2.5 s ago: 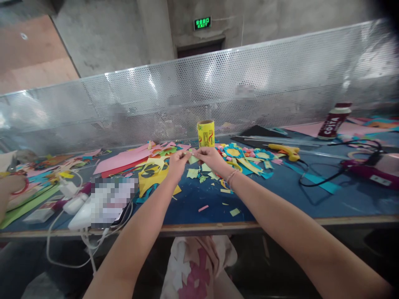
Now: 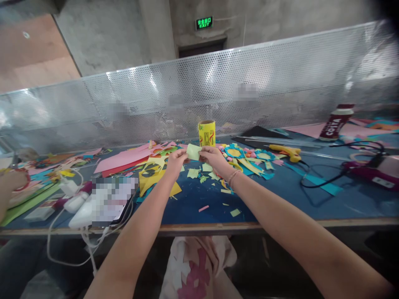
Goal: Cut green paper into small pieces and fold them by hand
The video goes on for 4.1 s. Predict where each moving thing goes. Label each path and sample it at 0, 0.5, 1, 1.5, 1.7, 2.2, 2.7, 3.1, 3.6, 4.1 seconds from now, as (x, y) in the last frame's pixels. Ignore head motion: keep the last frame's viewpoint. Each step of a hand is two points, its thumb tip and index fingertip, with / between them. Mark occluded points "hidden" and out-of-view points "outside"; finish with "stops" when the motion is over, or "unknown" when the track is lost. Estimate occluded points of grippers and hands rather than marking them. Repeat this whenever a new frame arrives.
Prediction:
right hand: (197, 153)/(200, 154) (195, 154)/(196, 151) (195, 154)/(195, 150) (195, 156)/(196, 153) (196, 154)/(195, 152) (195, 154)/(193, 149) (196, 152)/(195, 152) (194, 154)/(198, 147) stops

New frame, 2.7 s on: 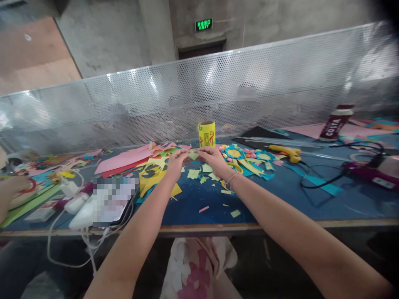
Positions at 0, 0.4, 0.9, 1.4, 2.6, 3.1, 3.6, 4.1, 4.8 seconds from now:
left hand: (189, 154)/(189, 153) (193, 154)/(185, 149) (190, 150)/(188, 153) (191, 150)/(189, 152) (194, 153)/(191, 153) (194, 153)/(191, 153) (194, 153)/(193, 154) (193, 151)/(194, 154) (198, 163)/(195, 159)

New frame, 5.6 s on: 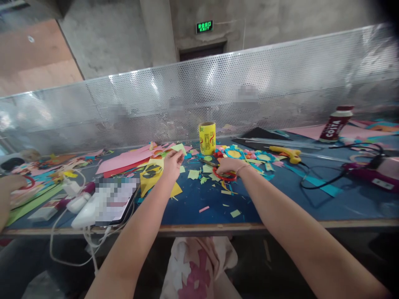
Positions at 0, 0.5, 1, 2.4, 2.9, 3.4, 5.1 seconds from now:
red-handled scissors: (219, 167) (207, 160) (199, 165) hidden (197, 164) (197, 162) (214, 170)
right hand: (219, 171)/(220, 169) (198, 159)/(203, 160) (189, 163)/(192, 164) unknown

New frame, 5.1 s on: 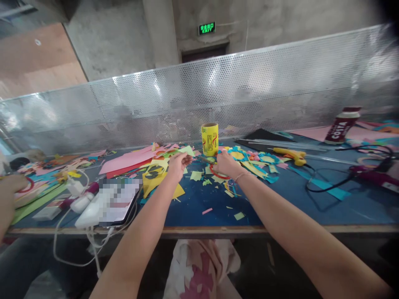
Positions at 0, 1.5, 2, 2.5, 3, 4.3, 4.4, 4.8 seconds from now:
light green paper square: (186, 151) (197, 156) stops
left hand: (189, 151)/(188, 155) (196, 158)/(195, 156) (195, 156)/(193, 157) (196, 158)/(194, 156) (197, 157)/(193, 154) (200, 158)/(198, 156) (200, 158)/(198, 156) (196, 157)/(193, 155)
right hand: (211, 163)/(212, 161) (202, 156)/(201, 153) (202, 155)/(200, 153) (203, 155)/(202, 153) (199, 155)/(201, 153) (199, 156)/(199, 158) (200, 157)/(199, 158) (207, 153)/(205, 155)

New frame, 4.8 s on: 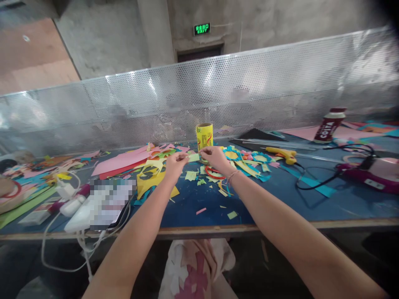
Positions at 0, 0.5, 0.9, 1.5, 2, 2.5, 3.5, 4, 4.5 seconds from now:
right hand: (201, 153)/(200, 155) (193, 156)/(193, 161) (194, 156)/(194, 160) (195, 156)/(192, 155) (192, 161)/(189, 161) (195, 157)/(199, 163) (196, 158)/(195, 156) (192, 156)/(194, 154) (191, 156)/(195, 156)

